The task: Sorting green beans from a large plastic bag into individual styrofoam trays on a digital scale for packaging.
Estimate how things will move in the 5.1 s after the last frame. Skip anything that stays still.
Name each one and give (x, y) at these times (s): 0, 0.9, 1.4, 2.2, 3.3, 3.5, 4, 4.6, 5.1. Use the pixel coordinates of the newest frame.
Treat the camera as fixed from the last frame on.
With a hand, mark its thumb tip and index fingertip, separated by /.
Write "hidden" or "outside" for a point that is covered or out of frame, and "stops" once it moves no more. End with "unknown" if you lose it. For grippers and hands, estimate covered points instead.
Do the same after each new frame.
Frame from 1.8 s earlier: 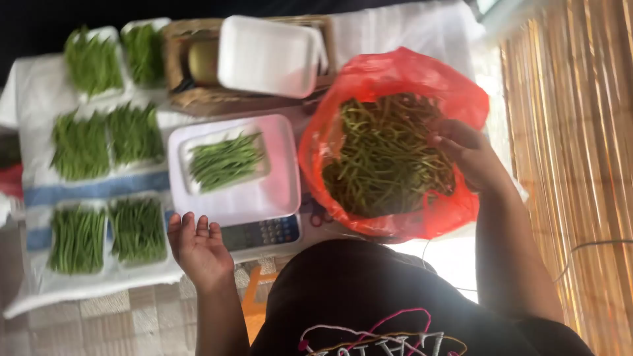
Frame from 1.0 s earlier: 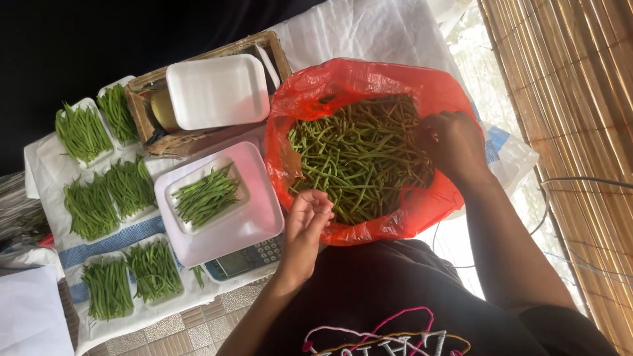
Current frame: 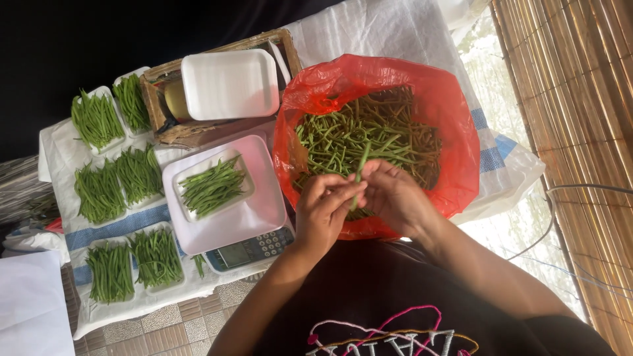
bunch of green beans: (359, 175) (301, 203) (329, 197) (305, 207) (297, 218) (291, 221) (289, 220) (273, 227) (276, 227)
left hand: (356, 195)/(363, 183) (298, 201)/(303, 192) (329, 199)/(336, 190) (301, 205)/(311, 194) (296, 220)/(305, 207) (289, 221)/(299, 209) (287, 220)/(297, 208) (270, 231)/(281, 218) (273, 228)/(283, 215)
right hand: (360, 171)/(359, 169) (410, 130)/(409, 123) (332, 183)/(328, 174) (404, 144)/(393, 134) (385, 112)/(382, 103) (381, 119)/(377, 119) (358, 88)/(352, 82) (336, 99)/(337, 95) (330, 133)/(328, 125)

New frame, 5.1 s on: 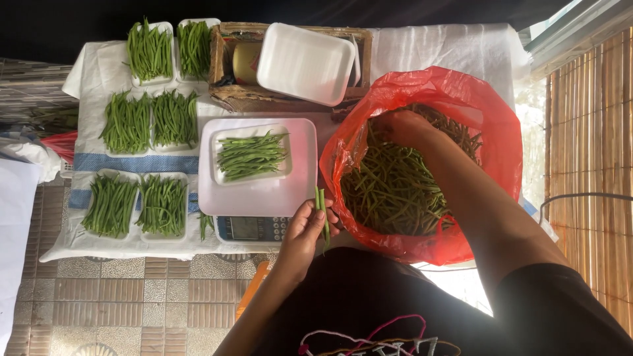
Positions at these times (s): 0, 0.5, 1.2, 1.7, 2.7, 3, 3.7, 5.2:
bunch of green beans: (322, 212) (333, 208) (340, 211) (344, 209) (336, 196) (339, 206) (359, 205) (355, 214)
left hand: (321, 212)/(332, 203) (334, 209)/(343, 201) (342, 210)/(352, 202) (345, 207)/(354, 199) (326, 195)/(333, 183) (327, 196)/(334, 182) (347, 198)/(356, 182) (350, 208)/(355, 193)
right hand: (380, 140)/(379, 132) (428, 149)/(417, 139) (422, 183)/(428, 181) (425, 188)/(425, 179) (363, 222)/(363, 214) (461, 164)/(464, 158) (407, 208)/(407, 195) (427, 195)/(425, 193)

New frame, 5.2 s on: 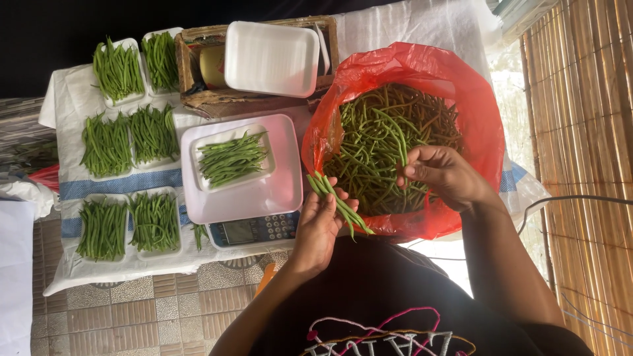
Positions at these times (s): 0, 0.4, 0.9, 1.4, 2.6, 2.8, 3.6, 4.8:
bunch of green beans: (336, 202) (333, 201) (335, 199) (347, 197) (326, 206) (308, 203) (225, 158) hidden
left hand: (329, 196)/(334, 180) (325, 196)/(330, 179) (329, 193)/(334, 177) (351, 190)/(357, 179) (327, 188)/(330, 173) (301, 185)/(301, 170) (217, 236)/(221, 221) (155, 282)/(158, 269)
right hand: (404, 172)/(402, 170) (452, 135)/(450, 134) (428, 143)/(426, 138) (369, 177)/(366, 175) (333, 210)/(318, 212) (306, 193)/(297, 182) (229, 148)/(226, 138) (216, 175)/(210, 133)

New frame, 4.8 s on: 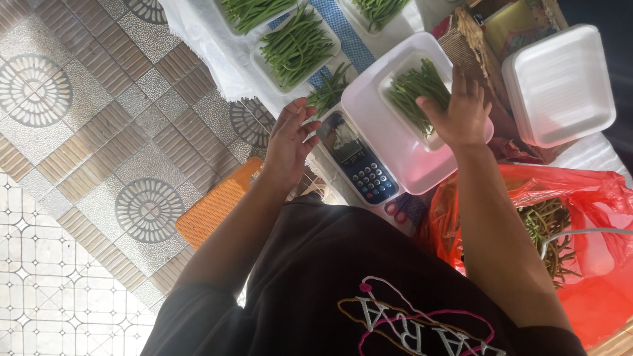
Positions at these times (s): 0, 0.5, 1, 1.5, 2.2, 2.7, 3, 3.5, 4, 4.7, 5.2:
bunch of green beans: hidden hidden hidden hidden (553, 284) (546, 275) (546, 278) (533, 273) (527, 280) (548, 270) (514, 243)
left hand: (301, 109)/(305, 100) (368, 121)/(373, 111) (522, 195)/(523, 186) (482, 188)/(483, 179) (531, 244)/(533, 237) (551, 278)/(564, 259) (559, 271)/(568, 249) (550, 263)/(556, 245) (519, 253)/(519, 249) (559, 289)/(572, 276) (523, 243)/(526, 246)
right hand: (419, 97)/(458, 65) (594, 216)/(610, 215) outside (517, 265)/(516, 273) (557, 292)/(551, 289) (542, 285)/(536, 282) (548, 286)/(544, 280) (555, 293)/(547, 287) (579, 313)/(619, 316) (535, 270)/(533, 269) (547, 283)/(546, 284)

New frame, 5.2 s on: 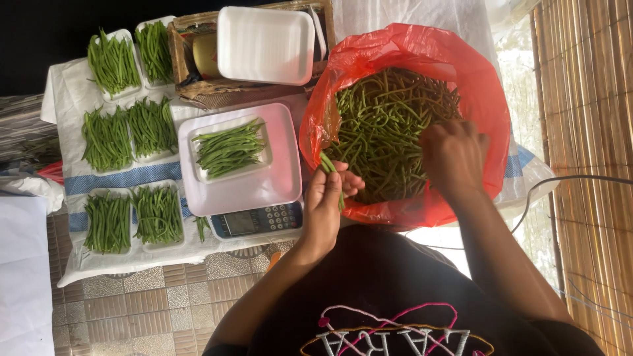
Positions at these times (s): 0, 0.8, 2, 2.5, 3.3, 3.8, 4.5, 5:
bunch of green beans: (332, 179) (361, 166) (339, 189) (354, 194) (319, 194) (332, 196) (349, 189) (325, 182)
left hand: (333, 173)/(345, 167) (359, 168)/(371, 163) (339, 179)/(350, 173) (352, 177)/(363, 172) (310, 176)/(315, 168) (325, 179)/(332, 166) (344, 175)/(353, 161) (315, 165)/(319, 153)
right hand: (424, 142)/(427, 142) (398, 170)/(397, 169) (431, 126)/(428, 129) (404, 151)/(403, 150) (434, 120)/(433, 116) (446, 111)/(437, 108) (402, 137)/(404, 133) (370, 164)/(378, 150)

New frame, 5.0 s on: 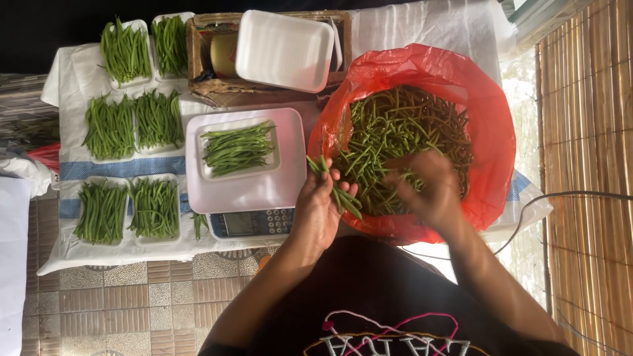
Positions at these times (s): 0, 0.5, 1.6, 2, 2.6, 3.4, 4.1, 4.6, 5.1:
bunch of green beans: (335, 189) (340, 195) (352, 193) (352, 192) (328, 189) (350, 196) (282, 197) (239, 185) (215, 157)
left hand: (326, 172)/(331, 160) (335, 176)/(340, 168) (349, 176)/(355, 164) (348, 175)/(354, 163) (322, 170)/(324, 158) (350, 176)/(356, 165) (266, 185)/(276, 178) (227, 187)/(232, 180) (206, 173)/(200, 178)
right hand: (383, 175)/(393, 162) (421, 138)/(417, 133) (401, 162)/(400, 155) (400, 163)/(401, 158) (441, 148)/(444, 131) (405, 154)/(404, 154) (272, 189)/(266, 173) (248, 185)/(251, 186) (227, 160)/(228, 160)

